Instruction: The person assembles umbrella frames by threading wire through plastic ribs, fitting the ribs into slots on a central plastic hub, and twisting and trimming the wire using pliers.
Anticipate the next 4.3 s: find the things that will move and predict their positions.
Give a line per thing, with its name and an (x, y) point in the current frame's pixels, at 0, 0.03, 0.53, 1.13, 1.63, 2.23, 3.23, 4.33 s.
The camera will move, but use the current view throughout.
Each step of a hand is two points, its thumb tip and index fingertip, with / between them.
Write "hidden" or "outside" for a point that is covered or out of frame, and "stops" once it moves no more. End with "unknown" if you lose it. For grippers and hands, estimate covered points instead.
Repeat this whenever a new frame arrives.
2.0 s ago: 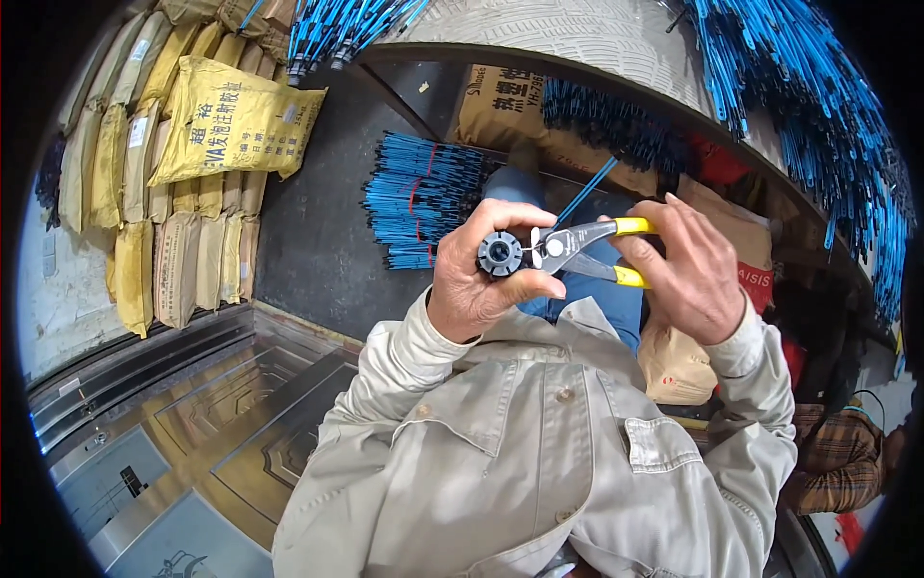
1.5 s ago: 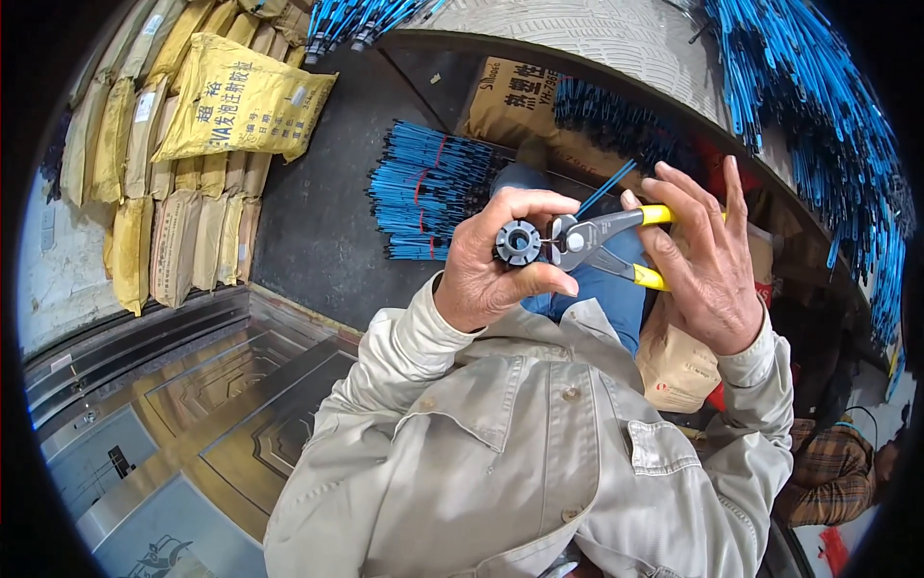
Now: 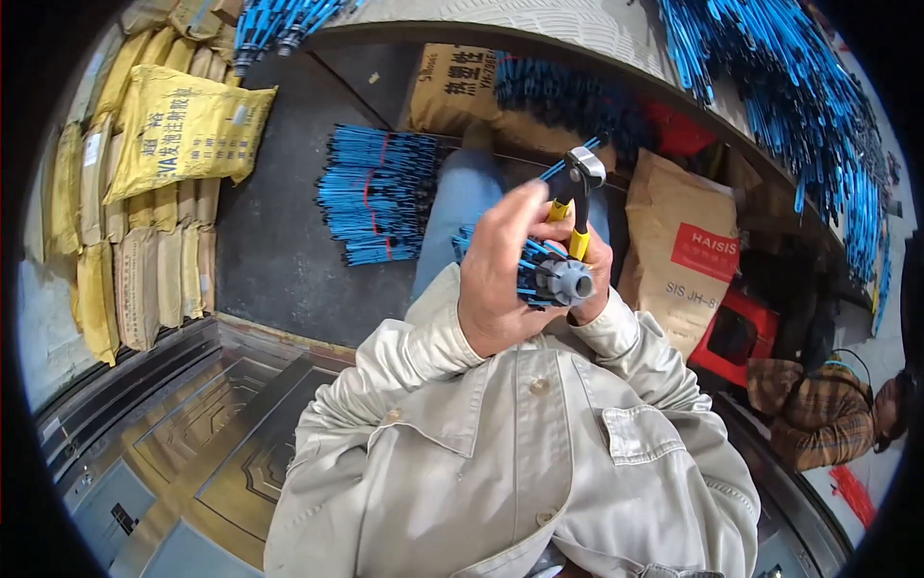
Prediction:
yellow-handled pliers: (576, 199) (584, 206) (646, 183) (484, 205) (596, 230) (550, 251) (568, 311) (560, 254)
blue umbrella rib assembly: (531, 270) (537, 273) (438, 286) (440, 301) (454, 281) (441, 278) (453, 298) (455, 262)
left hand: (583, 294)/(511, 187) (582, 290)/(534, 197) (471, 298)/(459, 241) (483, 309)/(467, 268) (497, 278)/(482, 260) (486, 280)/(473, 260) (506, 360)/(516, 275) (527, 308)/(505, 232)
right hand: (528, 252)/(531, 229) (532, 254)/(536, 233) (611, 201)/(600, 187) (484, 241)/(475, 221) (569, 188)/(573, 178) (577, 248)/(589, 212) (639, 341)/(579, 303) (614, 276)/(601, 234)

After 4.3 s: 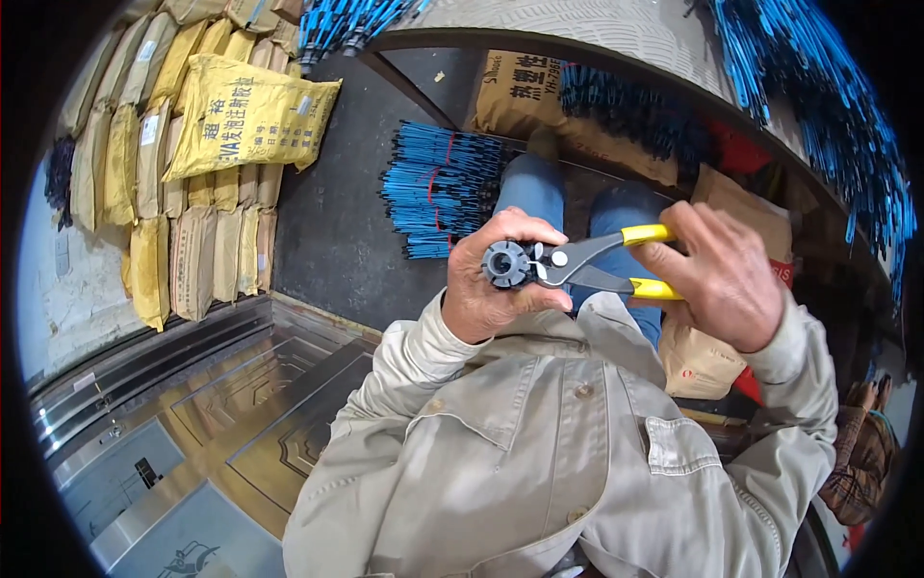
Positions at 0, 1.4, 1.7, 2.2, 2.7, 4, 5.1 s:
yellow-handled pliers: (609, 264) (602, 269) (599, 272) (599, 277) (579, 286) (641, 11) (668, 48)
blue umbrella rib assembly: (507, 266) (511, 265) (509, 262) (512, 271) (517, 274) (422, 226) (550, 270)
left hand: (572, 316)/(556, 240) (546, 314)/(525, 238) (556, 315)/(533, 241) (538, 342)/(532, 250) (539, 343)/(538, 247) (255, 219)/(304, 162) (520, 285)/(519, 216)
right hand: (660, 291)/(650, 248) (623, 303)/(629, 274) (624, 298)/(630, 272) (624, 305)/(621, 280) (598, 300)/(597, 284) (647, 36)/(666, 12) (563, 274)/(557, 244)

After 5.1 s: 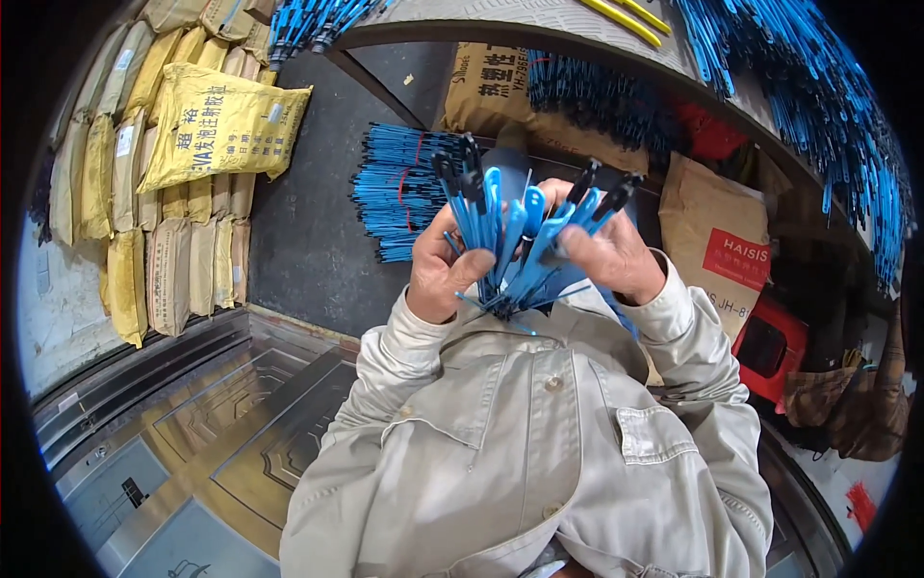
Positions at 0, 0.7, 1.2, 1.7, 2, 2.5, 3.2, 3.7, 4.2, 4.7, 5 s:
blue umbrella rib assembly: (523, 249) (525, 272) (523, 281) (483, 313) (480, 326) (469, 334) (481, 330) (471, 323) (463, 313) (478, 291) (529, 245)
left hand: (492, 264)/(489, 199) (523, 289)/(510, 237) (522, 307)/(520, 270) (447, 340)/(484, 311) (453, 370)/(475, 336) (447, 383)/(460, 355) (478, 322)/(470, 324) (466, 302)/(452, 310) (454, 284)/(437, 295) (488, 296)/(472, 263) (536, 246)/(518, 224)
right hand: (536, 249)/(529, 223) (524, 262)/(526, 198) (530, 234)/(528, 198) (597, 294)/(529, 153) (569, 243)/(536, 151) (523, 306)/(498, 266) (496, 303)/(496, 297) (479, 298)/(492, 289) (478, 301)/(491, 289) (521, 306)/(505, 276) (546, 267)/(531, 237)

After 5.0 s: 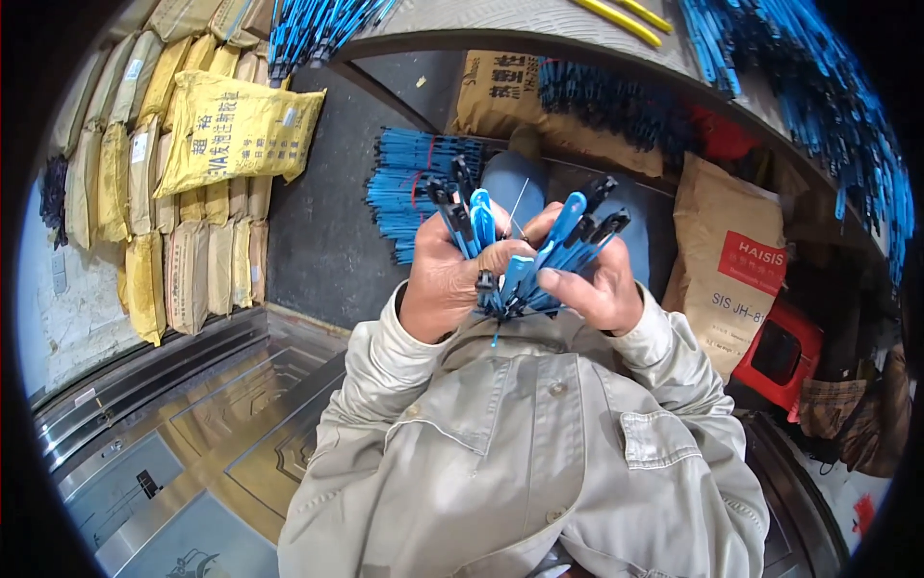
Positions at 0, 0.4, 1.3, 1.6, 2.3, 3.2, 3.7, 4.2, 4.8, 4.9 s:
blue umbrella rib assembly: (523, 257) (540, 274) (536, 288) (527, 292) (529, 252) (452, 234) (464, 241) (522, 274) (544, 296) (548, 304)
grey slotted plastic runner hub: hidden hidden hidden hidden hidden hidden outside (538, 216) (556, 276) (561, 285)
left hand: (527, 260)/(512, 236) (486, 247)/(508, 212) (521, 250)/(521, 256) (516, 261)/(519, 275) (518, 254)/(519, 236) (444, 252)/(471, 221) (471, 253)/(486, 221) (512, 291)/(525, 261) (543, 300)/(555, 264) (547, 305)/(559, 268)
right hand: (539, 279)/(526, 248) (560, 244)/(549, 246) (549, 269)/(558, 262) (548, 276)/(554, 276) (539, 233)/(545, 199) outside outside (546, 222)/(515, 150) (580, 279)/(556, 210) (570, 286)/(554, 222)

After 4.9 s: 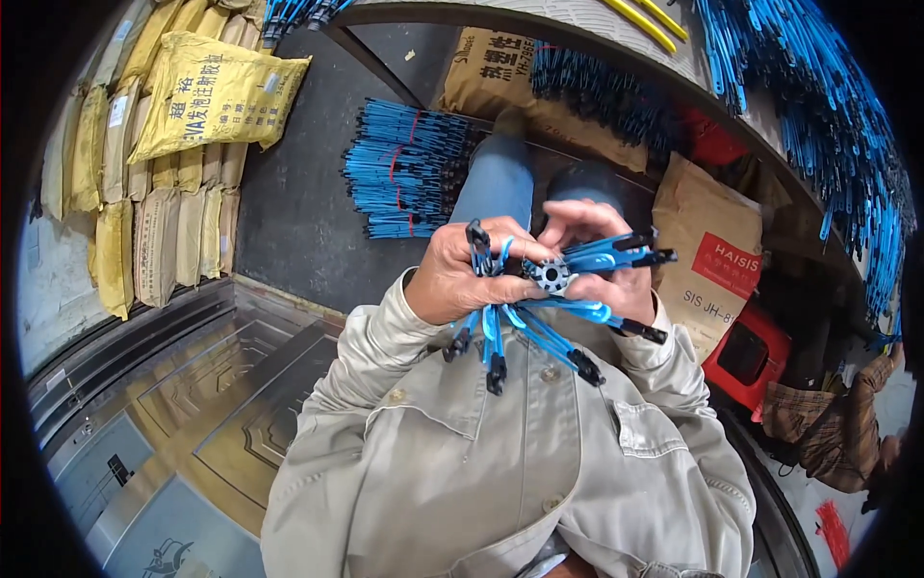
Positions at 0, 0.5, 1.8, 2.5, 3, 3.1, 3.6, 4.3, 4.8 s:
blue umbrella rib assembly: (537, 293) (535, 286) (525, 295) (529, 314) (541, 321) (538, 323) (535, 298) (530, 203) (547, 228)
grey slotted plastic runner hub: (552, 275) (542, 260) (529, 264) (541, 294) (549, 300) (545, 303) (536, 282) (528, 204) (551, 231)
left hand: (535, 293)/(551, 257) (532, 285)/(516, 260) (512, 291)/(518, 249) (512, 297)/(523, 254) (520, 296)/(521, 277) (519, 296)/(519, 283) (508, 269)/(509, 258) (503, 243)/(476, 179) (527, 254)/(538, 211)
right hand: (562, 277)/(549, 209) (551, 255)/(549, 245) (533, 293)/(547, 231) (543, 323)/(547, 272) (554, 330)/(550, 279) (553, 330)/(549, 281) (551, 312)/(540, 255) (524, 219)/(549, 191) (542, 255)/(570, 227)

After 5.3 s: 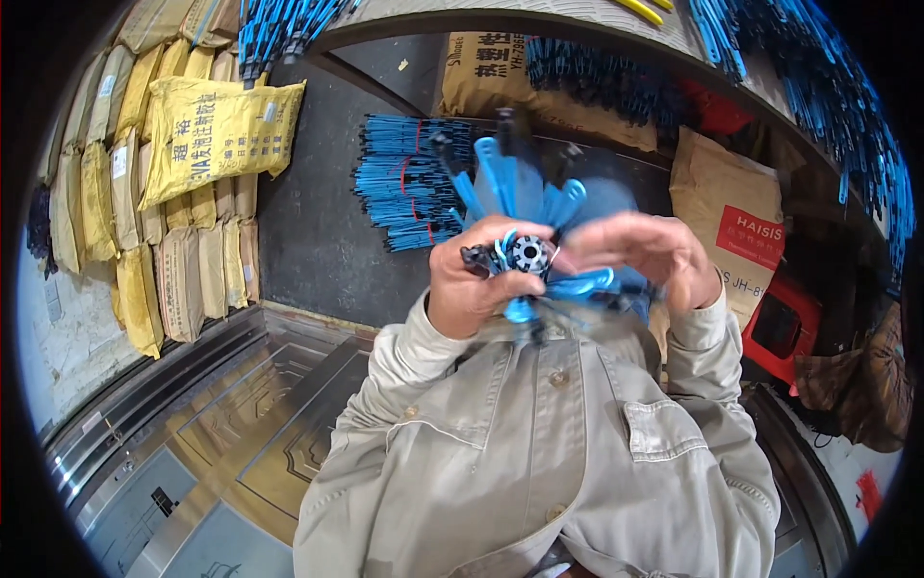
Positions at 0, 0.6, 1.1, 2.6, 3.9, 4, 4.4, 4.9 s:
yellow-handled pliers: (642, 7) (642, 7) (642, 7) (612, 259) (606, 283) (622, 295) (595, 299) (595, 267)
blue umbrella rib assembly: (531, 249) (517, 289) (523, 273) (522, 295) (518, 293) (523, 296) (510, 294) (512, 279)
grey slotted plastic runner hub: (528, 254) (513, 281) (520, 272) (511, 290) (513, 288) (519, 290) (503, 289) (506, 276)
left hand: (544, 287)/(533, 233) (547, 311)/(533, 267) (555, 287)/(542, 258) (555, 330)/(556, 265) (545, 306)/(556, 252) (550, 326)/(563, 262) (543, 337)/(551, 269) (559, 327)/(551, 245)
right hand: (605, 298)/(583, 247) (530, 305)/(533, 295) (540, 277)/(547, 276) (644, 256)/(629, 242) (649, 297)/(645, 263) (650, 319)/(652, 297) (632, 336)/(631, 305) (638, 260)/(640, 247)

